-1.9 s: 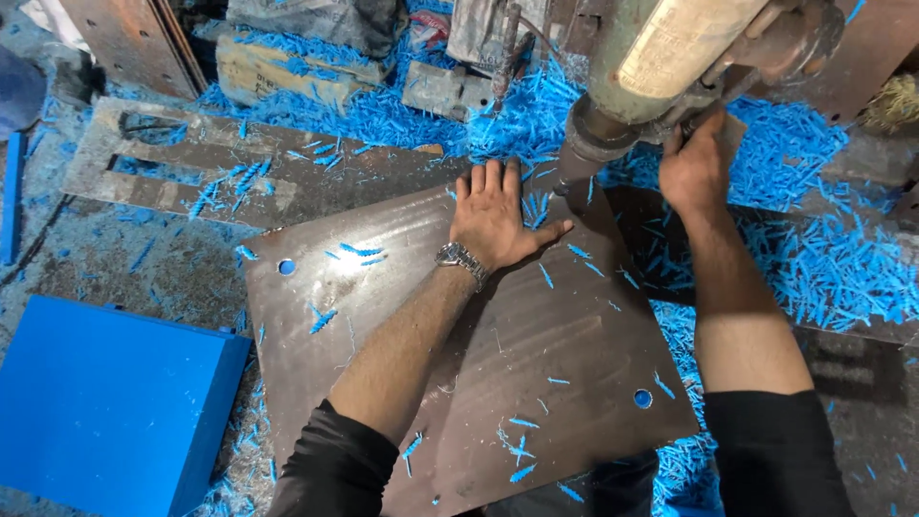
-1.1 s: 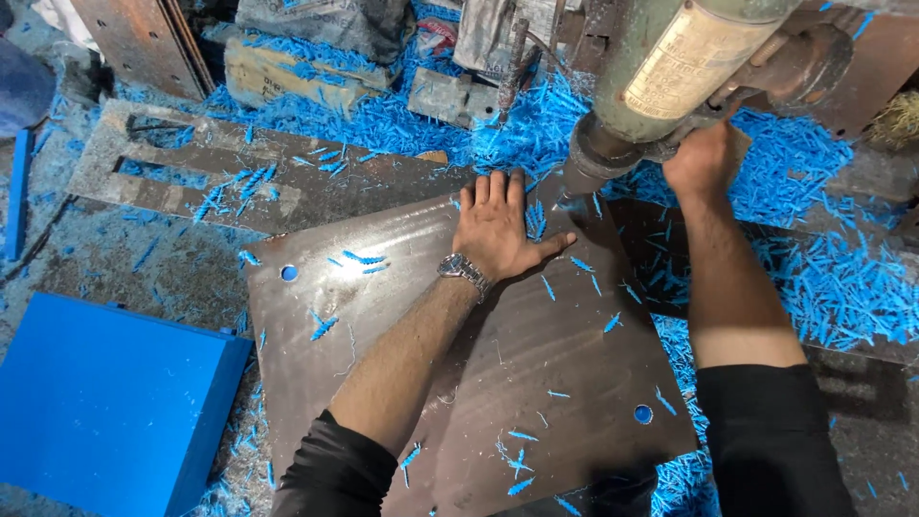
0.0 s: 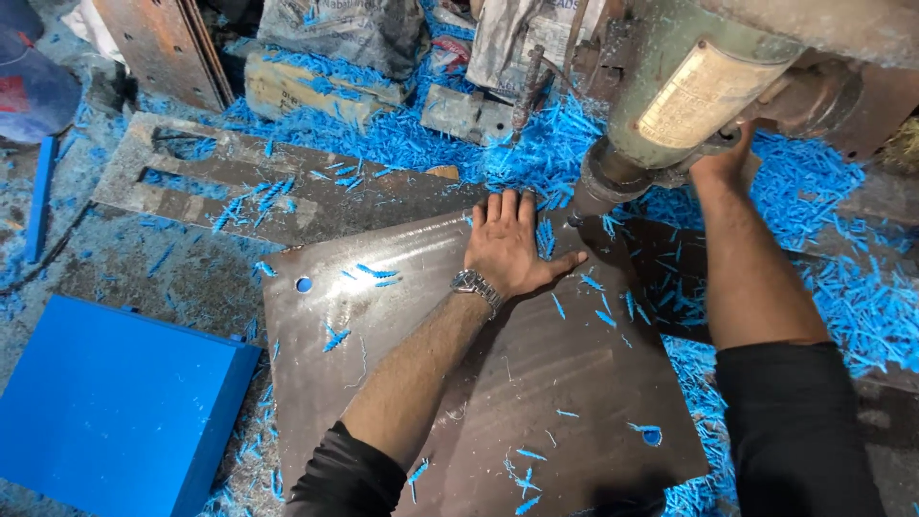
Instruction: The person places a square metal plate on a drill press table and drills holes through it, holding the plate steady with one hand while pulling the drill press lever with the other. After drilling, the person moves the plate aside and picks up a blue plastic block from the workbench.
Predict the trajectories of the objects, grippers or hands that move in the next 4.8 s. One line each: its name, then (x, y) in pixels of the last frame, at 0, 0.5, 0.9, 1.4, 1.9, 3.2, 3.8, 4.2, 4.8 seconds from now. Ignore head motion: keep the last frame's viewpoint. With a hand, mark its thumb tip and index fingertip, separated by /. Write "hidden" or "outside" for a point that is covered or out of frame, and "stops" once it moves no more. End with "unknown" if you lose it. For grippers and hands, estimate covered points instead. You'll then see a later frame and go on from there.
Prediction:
brown metal plate with corner holes: (478, 369) (474, 369) (477, 364) (479, 369) (470, 371) (460, 441) (466, 442) (470, 436) (503, 400)
drill press feed lever: (734, 129) (728, 131) (735, 120) (758, 163) (795, 200) (813, 285) stops
left hand: (583, 257)/(524, 191) (573, 257)/(520, 195) (577, 255)/(523, 192) (587, 255)/(527, 188) (590, 263)/(531, 192) (734, 511)/(753, 434) outside outside (316, 377)/(309, 349)
right hand: (749, 111)/(726, 87) (762, 64)/(738, 37) (756, 60)/(728, 34) (690, 215)/(703, 222) outside outside (629, 362)/(641, 335) (610, 350)/(634, 335) (644, 428)/(683, 445)

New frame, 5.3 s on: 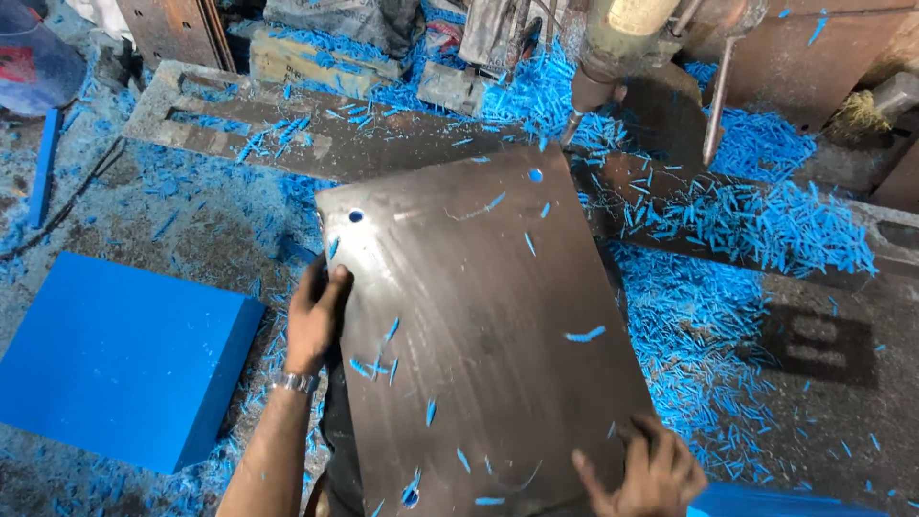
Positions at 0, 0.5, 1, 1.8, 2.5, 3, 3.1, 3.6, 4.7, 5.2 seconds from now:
brown metal plate with corner holes: (485, 337) (491, 323) (485, 299) (477, 303) (480, 306) stops
drill press feed lever: (719, 98) (719, 98) (719, 98) (719, 98) (719, 98) (719, 98) (719, 98) (719, 98) (719, 98) (742, 90)
left hand: (339, 271)/(327, 259) (362, 243)/(345, 226) (363, 210)/(348, 193) (354, 217)/(329, 194) (477, 144)/(461, 101) (540, 176)/(494, 128) (541, 176)/(492, 131) (542, 178)/(500, 126) (549, 179)/(501, 119) (547, 186)/(505, 132)
right hand: (575, 456)/(621, 432) (595, 471)/(616, 442) (573, 458)/(606, 414) (569, 466)/(602, 419) (570, 459)/(603, 421) (602, 426)/(609, 417) (592, 444)/(607, 415) (593, 447)/(603, 420) (617, 422)/(642, 376) unknown

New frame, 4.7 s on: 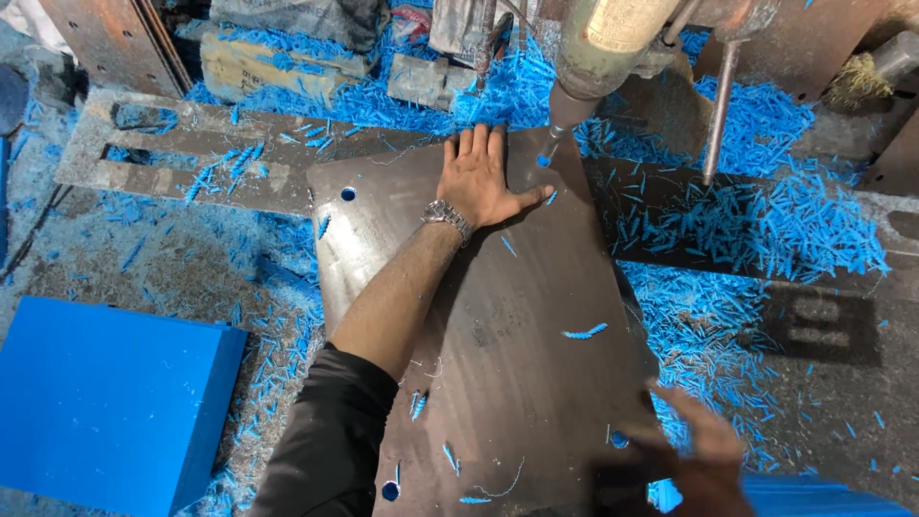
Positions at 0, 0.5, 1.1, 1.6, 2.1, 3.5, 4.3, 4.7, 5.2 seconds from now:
drill press feed lever: (719, 113) (761, 106) (817, 97) (800, 128) (775, 134) (757, 139) (749, 144) (740, 147) (729, 144)

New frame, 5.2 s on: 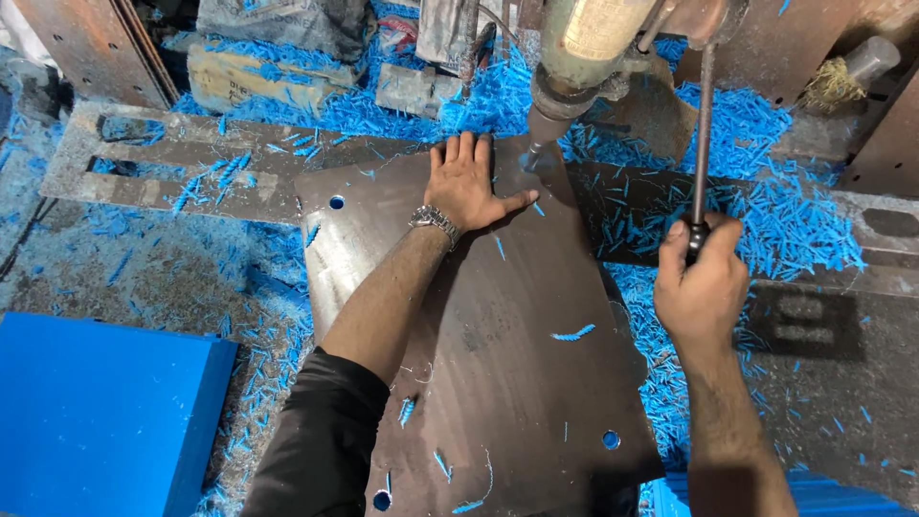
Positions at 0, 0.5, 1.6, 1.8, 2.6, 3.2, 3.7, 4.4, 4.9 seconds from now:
drill press feed lever: (704, 141) (695, 139) (684, 135) (682, 132) (672, 122) (665, 109) (670, 97) (663, 84) (661, 80)
right hand: (679, 228)/(700, 226) (661, 222)/(685, 220) (638, 206)/(667, 205) (640, 208)/(667, 206) (629, 175)/(662, 169) (624, 149)/(660, 144) (623, 138)/(654, 134) (619, 113)/(659, 96) (614, 109)/(652, 88)

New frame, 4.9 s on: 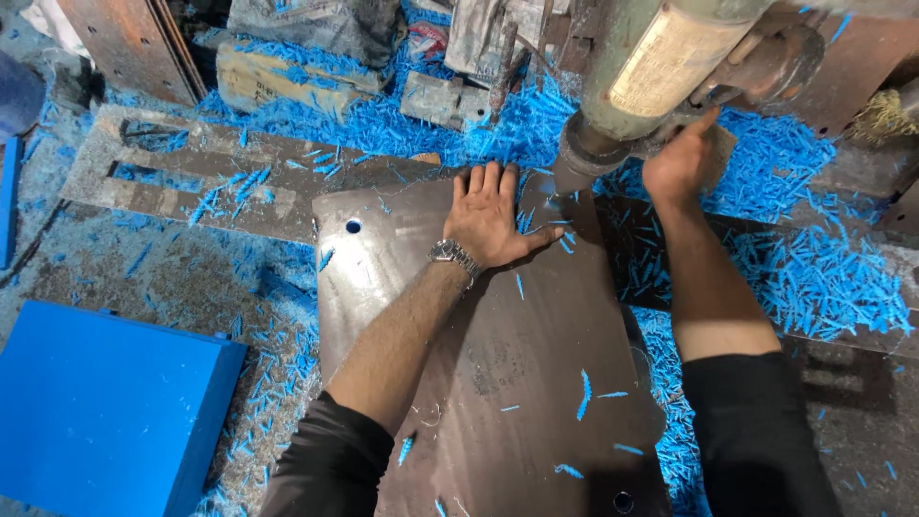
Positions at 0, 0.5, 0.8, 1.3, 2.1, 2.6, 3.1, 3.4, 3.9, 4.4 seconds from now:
brown metal plate with corner holes: (484, 369) (486, 372) (491, 372) (481, 376) (467, 394) (462, 390) (536, 381) (544, 384) (502, 389) (477, 371)
drill press feed lever: (718, 103) (693, 114) (699, 118) (729, 166) (771, 152) stops
left hand: (556, 237)/(511, 173) (552, 240)/(506, 175) (564, 247)/(516, 175) (566, 252)/(525, 185) (575, 294)/(540, 219) (698, 394)/(691, 320) outside/(447, 492) outside outside outside/(278, 508)
right hand: (662, 131)/(707, 111) (654, 122)/(674, 92) (687, 112)/(670, 75) (659, 226)/(679, 233) (804, 236)/(788, 246) (800, 385)/(781, 390) (687, 437)/(697, 427) (668, 351)/(692, 327) (623, 276)/(648, 241) (624, 265)/(649, 243)

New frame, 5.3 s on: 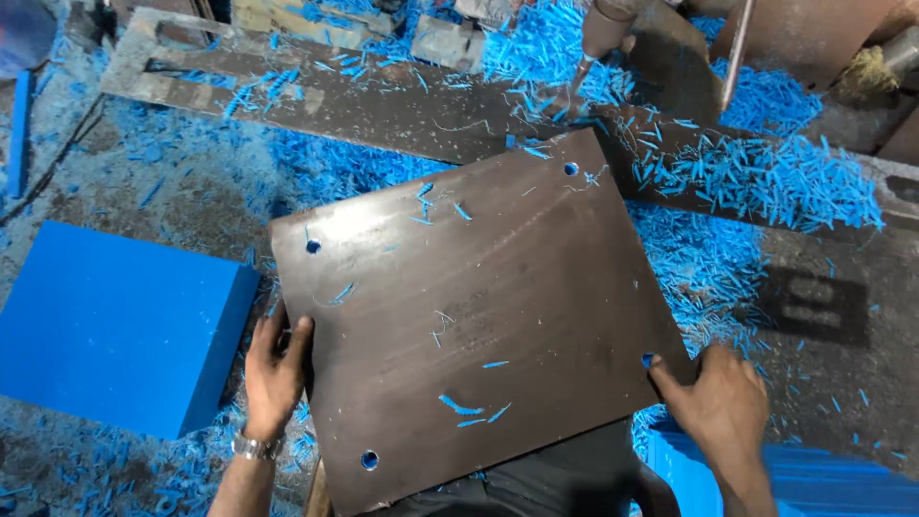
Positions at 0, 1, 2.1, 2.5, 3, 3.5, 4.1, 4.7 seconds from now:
brown metal plate with corner holes: (467, 316) (484, 294) (567, 257) (791, 308) outside (849, 331) (743, 274) (743, 274)
blue plastic block with corner holes: hidden hidden (462, 257) (462, 257) (462, 257) (462, 257) (430, 303) (480, 307)
left hand: (307, 327)/(288, 302) (318, 293)/(300, 299) (474, 226)/(458, 207) outside outside (851, 330)/(860, 304) (642, 332)/(654, 302) (308, 331)/(296, 325)
right hand: (658, 368)/(707, 377) (652, 265)/(657, 272) (732, 313)/(711, 306) (749, 341)/(736, 333) (814, 348)/(802, 341) (848, 322)/(808, 319) (681, 324)/(668, 315) (630, 306)/(638, 301)

